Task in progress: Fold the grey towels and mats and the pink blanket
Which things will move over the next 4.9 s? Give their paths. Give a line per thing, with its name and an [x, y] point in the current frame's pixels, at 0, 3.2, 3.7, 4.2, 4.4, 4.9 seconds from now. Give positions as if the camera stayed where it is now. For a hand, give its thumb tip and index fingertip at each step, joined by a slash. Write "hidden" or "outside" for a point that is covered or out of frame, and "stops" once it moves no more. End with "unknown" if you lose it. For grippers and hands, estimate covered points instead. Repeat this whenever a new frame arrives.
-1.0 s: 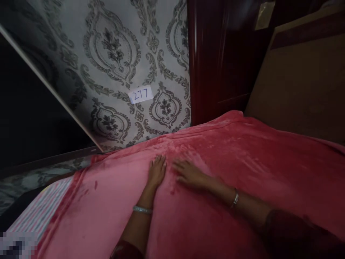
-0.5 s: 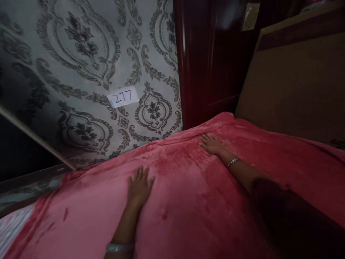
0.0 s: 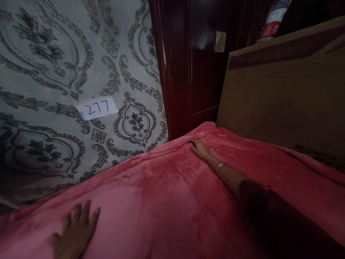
pink fleece blanket: [189, 201] [185, 231] [186, 254] [199, 252] [201, 250] [201, 258]
left hand: [95, 219]/[94, 204] outside/[62, 247] outside outside outside outside

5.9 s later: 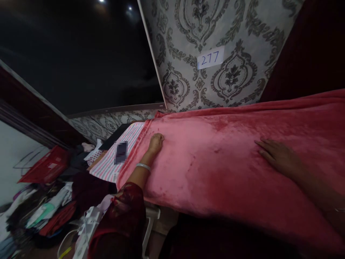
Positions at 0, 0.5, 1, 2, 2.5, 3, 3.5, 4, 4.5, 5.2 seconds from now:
left hand: [161, 140]/[164, 141] [162, 134]/[163, 135] [167, 144]/[166, 137] [162, 133]/[158, 137] [167, 147]/[166, 146] [161, 146]/[161, 146] [154, 143]/[153, 147] [153, 141]/[151, 146] unknown
right hand: [259, 150]/[255, 142] [261, 150]/[256, 143] [258, 149]/[254, 141] [214, 139]/[211, 141] [224, 143]/[221, 147] [226, 147]/[222, 150] [226, 152]/[222, 154] stops

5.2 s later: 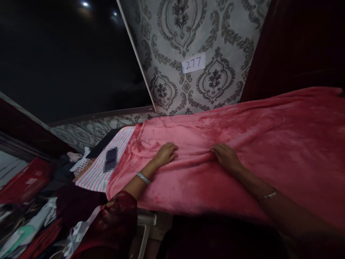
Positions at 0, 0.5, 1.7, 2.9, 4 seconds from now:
pink fleece blanket: [237, 162] [237, 164] [230, 163] [234, 166] [238, 168]
left hand: [177, 155]/[178, 152] [168, 140]/[169, 141] [160, 124]/[161, 126] [161, 130]/[161, 133] [162, 135]/[161, 137]
right hand: [212, 149]/[210, 153] [210, 145]/[205, 146] [253, 140]/[249, 133] [265, 146]/[267, 143] [278, 133]/[276, 137]

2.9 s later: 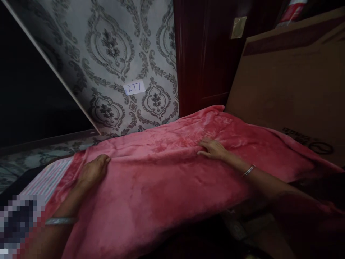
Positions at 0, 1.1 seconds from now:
right hand: [197, 152]/[198, 149] [202, 141]/[202, 144]

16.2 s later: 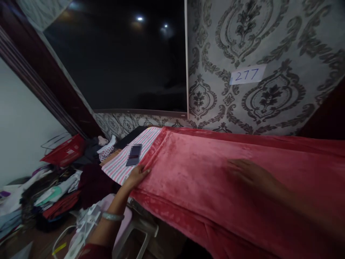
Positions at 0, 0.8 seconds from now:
pink fleece blanket: [251, 194] [202, 173]
left hand: [150, 169]/[147, 172] [148, 178]/[147, 176]
right hand: [233, 171]/[227, 163] [178, 138]/[180, 137]

